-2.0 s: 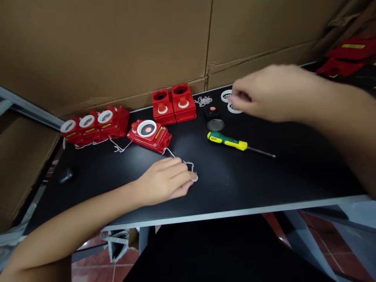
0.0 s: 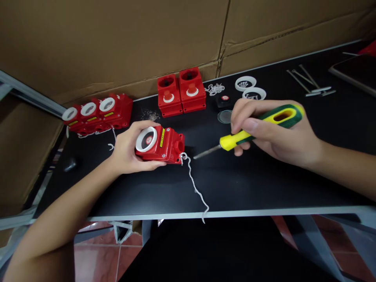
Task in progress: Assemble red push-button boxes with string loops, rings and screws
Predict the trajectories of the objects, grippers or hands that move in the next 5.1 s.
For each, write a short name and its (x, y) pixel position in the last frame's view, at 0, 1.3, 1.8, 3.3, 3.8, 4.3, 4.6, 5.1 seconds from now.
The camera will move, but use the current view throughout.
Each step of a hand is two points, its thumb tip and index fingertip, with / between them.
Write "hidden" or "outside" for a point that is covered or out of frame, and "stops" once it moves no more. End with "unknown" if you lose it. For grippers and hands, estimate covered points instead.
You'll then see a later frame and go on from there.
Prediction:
red push-button box with white ring: (159, 145) (161, 147) (161, 148) (155, 138) stops
green and yellow screwdriver: (247, 135) (246, 143) (246, 143) (239, 139) (234, 128) (230, 125) (231, 130) (232, 131)
left hand: (164, 164)/(158, 128) (167, 167)/(159, 129) (167, 168)/(159, 130) (164, 158)/(151, 123) stops
right hand: (237, 126)/(237, 137) (233, 146)/(237, 149) (229, 149)/(235, 151) (226, 160)/(235, 138) (255, 107)/(232, 119) (243, 124)/(234, 109) (248, 100)/(233, 127) (242, 126)/(236, 109)

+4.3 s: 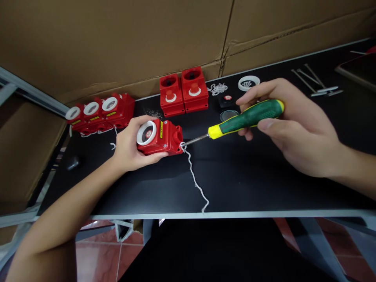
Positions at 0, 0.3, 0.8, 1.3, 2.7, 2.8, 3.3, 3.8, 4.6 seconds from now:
right hand: (247, 124)/(239, 109) (253, 100)/(237, 127) (246, 126)/(241, 109) (241, 116)/(232, 111) (242, 132)/(237, 110) (241, 135)/(238, 109) (247, 118)/(239, 102) (255, 112)/(235, 103) (244, 111)/(231, 109)

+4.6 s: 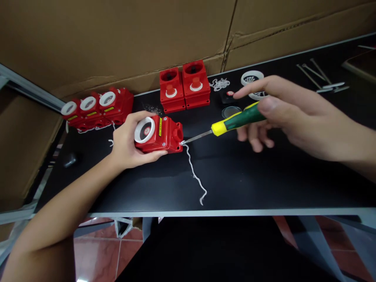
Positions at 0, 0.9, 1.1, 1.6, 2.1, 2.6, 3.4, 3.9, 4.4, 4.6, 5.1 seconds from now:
green and yellow screwdriver: (235, 121) (237, 124) (236, 122) (243, 114) (233, 127) (230, 132) (224, 132) (218, 143) stops
white string: (193, 172) (193, 172) (193, 172) (193, 173) (192, 175) (195, 176) (194, 175) (197, 179) stops
small metal screw: hidden hidden hidden (191, 144) (187, 158) (183, 163) (190, 172) (194, 178) (198, 185) (207, 179) (257, 107)
left hand: (165, 152)/(153, 117) (164, 153)/(153, 115) (165, 153)/(153, 116) (167, 153)/(154, 115) (172, 159)/(178, 145) (169, 170)/(182, 173) (176, 170)/(177, 169) (185, 188)/(191, 185) (189, 192)/(192, 189) (187, 191)/(190, 189) (180, 184)/(187, 185)
right hand: (249, 106)/(234, 105) (238, 108)/(233, 110) (240, 111)/(236, 101) (250, 117)/(248, 91) (237, 122)/(241, 112) (234, 127)/(237, 118) (233, 135)/(237, 130) (200, 182)/(196, 177) (198, 189)/(205, 188) (207, 182)/(214, 183) (253, 109)/(260, 108)

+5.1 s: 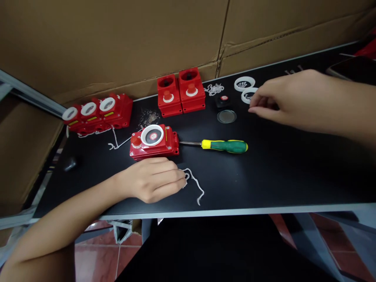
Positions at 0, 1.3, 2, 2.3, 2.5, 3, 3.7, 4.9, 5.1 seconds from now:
red push-button box with white ring: (154, 142) (154, 142) (154, 142) (154, 142) (154, 142) (157, 142) (186, 151) stops
green and yellow screwdriver: (213, 145) (213, 145) (213, 145) (213, 145) (213, 145) (214, 146) (264, 52) (236, 81) (241, 76)
white string: (194, 179) (199, 180) (212, 48) (216, 63) (211, 91) (211, 91) (211, 91) hidden hidden
left hand: (178, 186)/(184, 186) (168, 168)/(169, 167) (166, 172)/(166, 172) (164, 166)/(167, 169) (156, 157)/(166, 163) (155, 152)/(156, 127) (187, 164)/(187, 135) stops
right hand: (246, 113)/(252, 111) (210, 181)/(209, 187) (221, 25)/(222, 20) (213, 45)/(217, 50) (229, 46)/(236, 52) (226, 155)/(232, 149) outside/(246, 22) (228, 20)/(239, 81) outside/(243, 71)

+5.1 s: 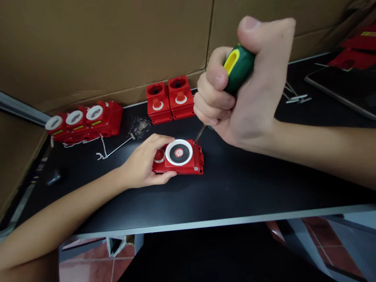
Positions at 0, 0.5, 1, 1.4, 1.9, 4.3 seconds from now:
green and yellow screwdriver: (224, 90) (205, 117) (198, 106) (199, 107) (198, 110) hidden
left hand: (177, 174)/(177, 142) (177, 177)/(178, 147) (176, 176)/(175, 153) (177, 179)/(175, 153) (177, 181)/(175, 152) (175, 178)/(182, 151)

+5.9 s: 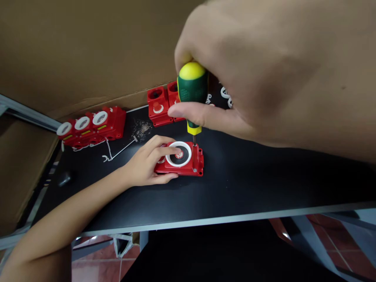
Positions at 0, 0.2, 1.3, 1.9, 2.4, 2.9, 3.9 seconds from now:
green and yellow screwdriver: (194, 111) (194, 112) (192, 117) (198, 111) (202, 115) (201, 113) (200, 111)

